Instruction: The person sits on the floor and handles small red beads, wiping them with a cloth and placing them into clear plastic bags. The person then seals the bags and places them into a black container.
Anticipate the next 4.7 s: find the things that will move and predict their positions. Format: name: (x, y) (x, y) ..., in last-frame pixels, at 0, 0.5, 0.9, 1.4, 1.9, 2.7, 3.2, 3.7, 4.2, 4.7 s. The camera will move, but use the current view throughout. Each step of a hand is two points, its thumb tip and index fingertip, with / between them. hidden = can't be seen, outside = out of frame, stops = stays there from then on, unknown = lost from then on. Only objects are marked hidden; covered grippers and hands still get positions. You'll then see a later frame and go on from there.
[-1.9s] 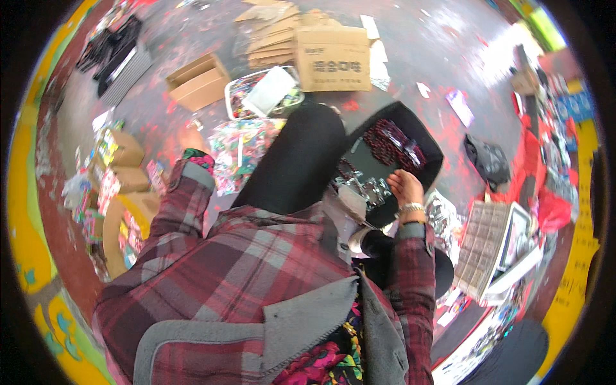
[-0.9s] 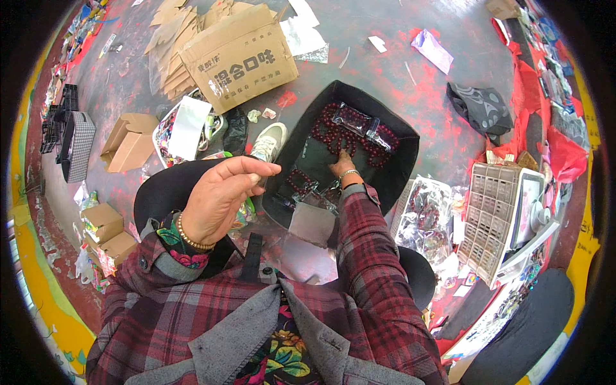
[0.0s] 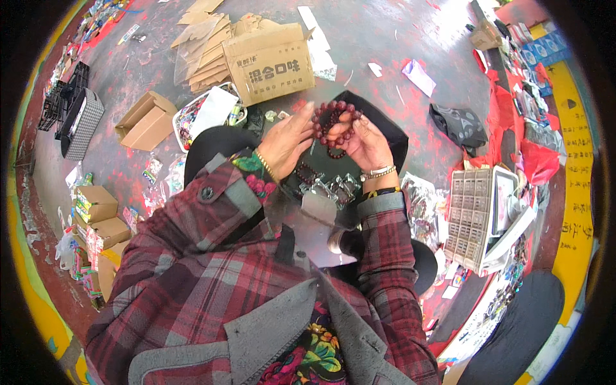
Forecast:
dark red bead bracelet: (335, 122) (316, 145) (313, 139) (326, 183) (335, 180) (354, 175) (354, 177) (352, 176) (368, 155) (359, 196)
small grey-mauve wiping cloth: (319, 206) (319, 206) (324, 203) (356, 155) (351, 164) (361, 184) (368, 186) (361, 183) (407, 169) (376, 176)
left hand: (308, 108)/(320, 117) (313, 109)/(321, 120) (304, 106)/(318, 120) (335, 127)/(347, 152) (347, 133)/(356, 158) (354, 134)/(348, 166) (349, 131)/(348, 154) (357, 145)/(359, 156) (351, 139)/(362, 142) (357, 153)/(363, 162)
right hand: (359, 121)/(343, 118) (327, 199)/(337, 200) (334, 189)/(332, 192) (355, 171)/(360, 154) (361, 158)/(363, 146) (362, 159)/(364, 146) (399, 149)/(375, 144) (372, 156)/(363, 149) (436, 158)/(421, 141) (374, 164)/(376, 149)

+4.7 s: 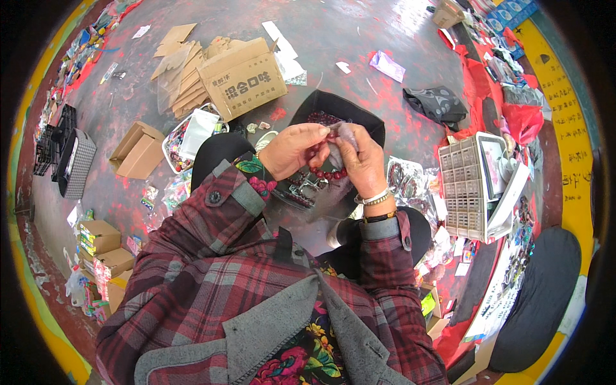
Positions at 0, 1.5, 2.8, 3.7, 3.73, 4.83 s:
dark red bead bracelet: (325, 162) (329, 153) (313, 141) (319, 152) (318, 153) (321, 148)
small grey-mauve wiping cloth: (342, 144) (342, 172) (353, 155) (337, 162) (336, 162) (338, 176)
left hand: (323, 131)/(331, 139) (313, 117)/(323, 132) (318, 130)/(327, 132) (326, 153)/(329, 151) (326, 154)/(329, 152) (317, 126)/(323, 133)
right hand: (342, 140)/(342, 127) (356, 131)/(342, 129) (382, 124)/(367, 118) (336, 144)/(333, 137) (333, 146)/(331, 139) (345, 136)/(336, 135)

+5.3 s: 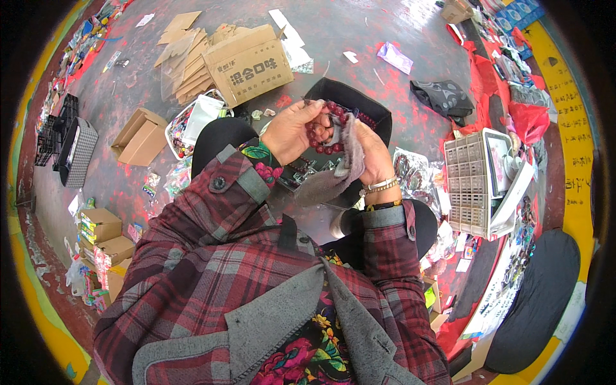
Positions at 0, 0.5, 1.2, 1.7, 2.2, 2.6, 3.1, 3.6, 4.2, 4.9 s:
dark red bead bracelet: (328, 130) (332, 156) (327, 154) (326, 146) (325, 140) (328, 151) (326, 143) (329, 144) (326, 160) (319, 130)
small grey-mauve wiping cloth: (342, 166) (354, 156) (353, 157) (352, 157) (350, 163) (353, 159) (352, 157) (350, 166) (351, 161) (373, 135)
left hand: (318, 105)/(326, 112) (337, 133)/(338, 132) (335, 131)/(336, 141) (333, 122)/(335, 134) (326, 115)/(330, 128) (333, 125)/(336, 138) (326, 117)/(333, 130) (328, 118)/(332, 134) (336, 132)/(336, 142) (324, 110)/(331, 114)
right hand: (357, 120)/(342, 118) (356, 125)/(342, 134) (353, 126)/(342, 131) (349, 128)/(342, 133) (350, 128)/(340, 129) (355, 124)/(341, 134) (350, 127)/(342, 128) (366, 117)/(344, 123) (351, 126)/(342, 134) (402, 115)/(373, 107)

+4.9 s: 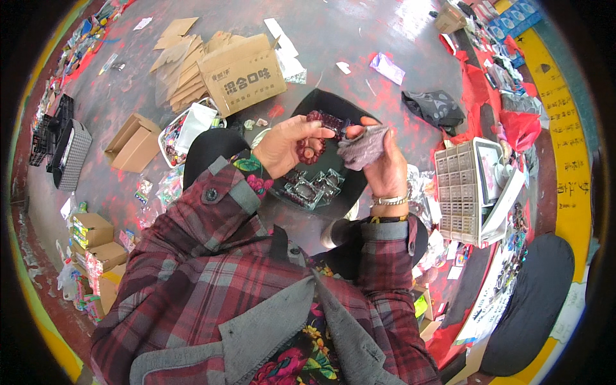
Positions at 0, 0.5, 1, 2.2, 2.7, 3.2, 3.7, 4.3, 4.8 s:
dark red bead bracelet: (310, 142) (312, 141) (316, 144) (319, 132) (323, 145) (316, 166) (324, 145) (318, 165) (323, 144)
small grey-mauve wiping cloth: (363, 147) (344, 158) (344, 157) (329, 149) (358, 133) (337, 160) (351, 152) (336, 170) (342, 159)
left hand: (315, 123)/(322, 126) (323, 141)/(322, 127) (327, 139)/(327, 127) (321, 134)/(322, 123) (320, 127)/(328, 126) (332, 142)/(337, 150) (314, 118)/(329, 136) (329, 139)/(329, 158) (310, 119)/(325, 128)
right hand: (392, 128)/(363, 119) (380, 133)/(348, 123) (394, 136)/(362, 123) (344, 143)/(343, 139) (376, 126)/(371, 108) (351, 134)/(347, 128) (371, 132)/(355, 125) (345, 144)/(339, 140) (361, 135)/(347, 121)

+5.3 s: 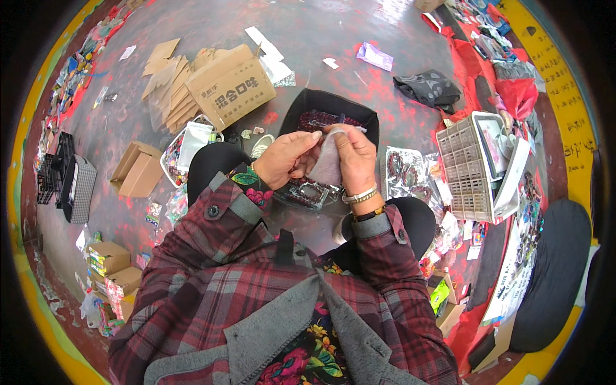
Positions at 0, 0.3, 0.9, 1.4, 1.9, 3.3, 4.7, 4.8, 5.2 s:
dark red bead bracelet: (310, 159) (310, 148) (310, 159) (303, 146) (302, 157) (308, 156) (303, 160) (303, 159) (310, 146)
small grey-mauve wiping cloth: (327, 162) (333, 155) (335, 157) (334, 150) (329, 156) (326, 165) (323, 157) stops
left hand: (314, 134)/(319, 149) (300, 122)/(313, 128) (307, 130)/(317, 139) (299, 124)/(312, 132) (311, 134)/(317, 145) (321, 153)/(327, 149) (312, 133)/(325, 137) (310, 133)/(322, 137) (304, 125)/(316, 135)
right hand: (335, 136)/(329, 131) (347, 128)/(333, 121) (348, 126)/(337, 127) (334, 149)/(335, 123) (329, 144)/(325, 130) (332, 139)/(329, 132) (335, 131)/(324, 128) stops

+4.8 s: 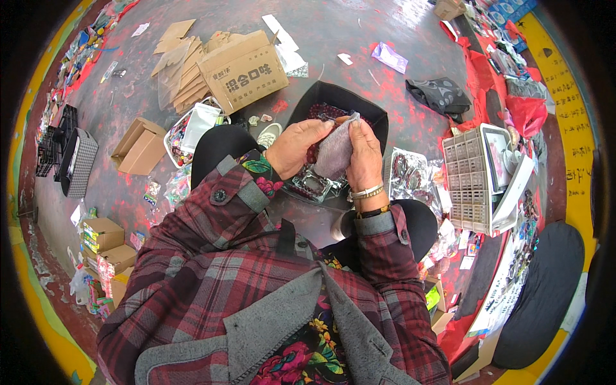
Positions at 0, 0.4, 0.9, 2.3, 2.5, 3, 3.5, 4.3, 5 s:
dark red bead bracelet: (315, 150) (323, 137) (325, 120) (301, 116) (300, 115) (298, 112) (290, 115) (293, 112) (321, 144)
small grey-mauve wiping cloth: (335, 150) (336, 153) (332, 154) (335, 116) (346, 120) (305, 156) (317, 166) (304, 136) (333, 149)
left hand: (324, 124)/(336, 130) (319, 116)/(330, 128) (308, 103)/(322, 114) (305, 110)/(322, 108) (325, 126)/(336, 123) (289, 101)/(314, 107) (269, 90)/(292, 91) (276, 94)/(304, 98) (314, 115)/(315, 112)
right hand: (350, 124)/(339, 121) (350, 125)/(339, 122) (341, 129)/(337, 126) (314, 134)/(322, 103) (342, 116)/(358, 93) (305, 140)/(310, 140) (325, 140)/(321, 145) (297, 153)/(294, 128) (347, 127)/(343, 118)

